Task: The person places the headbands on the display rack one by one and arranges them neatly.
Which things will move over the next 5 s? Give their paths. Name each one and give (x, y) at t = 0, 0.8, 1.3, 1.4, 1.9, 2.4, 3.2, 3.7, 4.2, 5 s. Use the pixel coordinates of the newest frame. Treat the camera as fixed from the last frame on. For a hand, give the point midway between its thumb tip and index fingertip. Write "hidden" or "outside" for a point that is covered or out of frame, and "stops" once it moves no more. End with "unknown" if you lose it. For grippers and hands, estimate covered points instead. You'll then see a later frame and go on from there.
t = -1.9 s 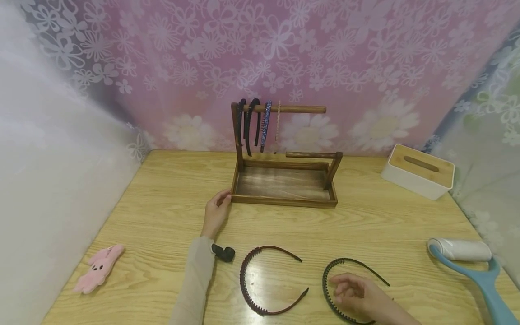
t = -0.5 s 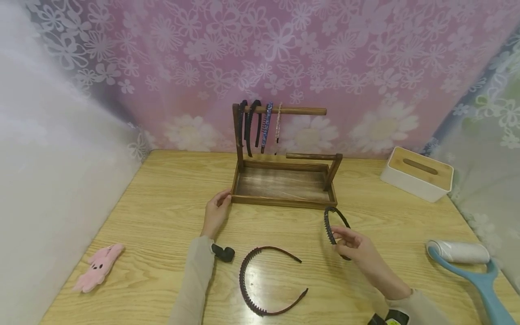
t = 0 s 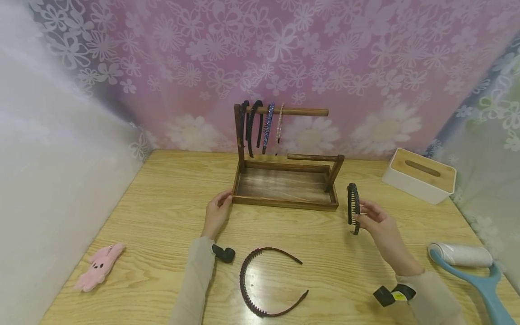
black toothed headband: (353, 200) (357, 147) (346, 126) (344, 121) (324, 116) (299, 115) (293, 116) stops
right hand: (359, 206) (361, 155) (351, 132) (347, 127) (327, 114) (305, 116) (301, 127) (308, 144) (297, 179) (260, 251)

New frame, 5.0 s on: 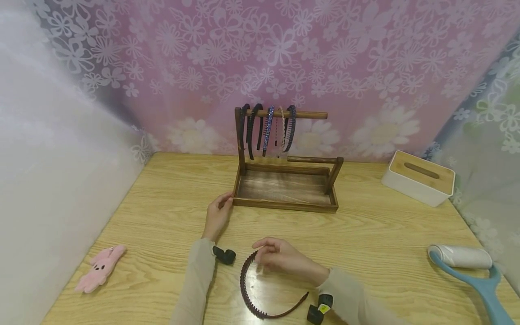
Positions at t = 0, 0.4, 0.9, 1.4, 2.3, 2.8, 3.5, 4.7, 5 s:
dark red toothed headband: (243, 283) (243, 283) (243, 282) (247, 262) (303, 219) (336, 203) (360, 151) (305, 117) (301, 118)
right hand: (261, 252) (251, 293) (259, 307) (261, 286) (309, 224) (343, 205) (363, 154) (310, 126) (307, 127)

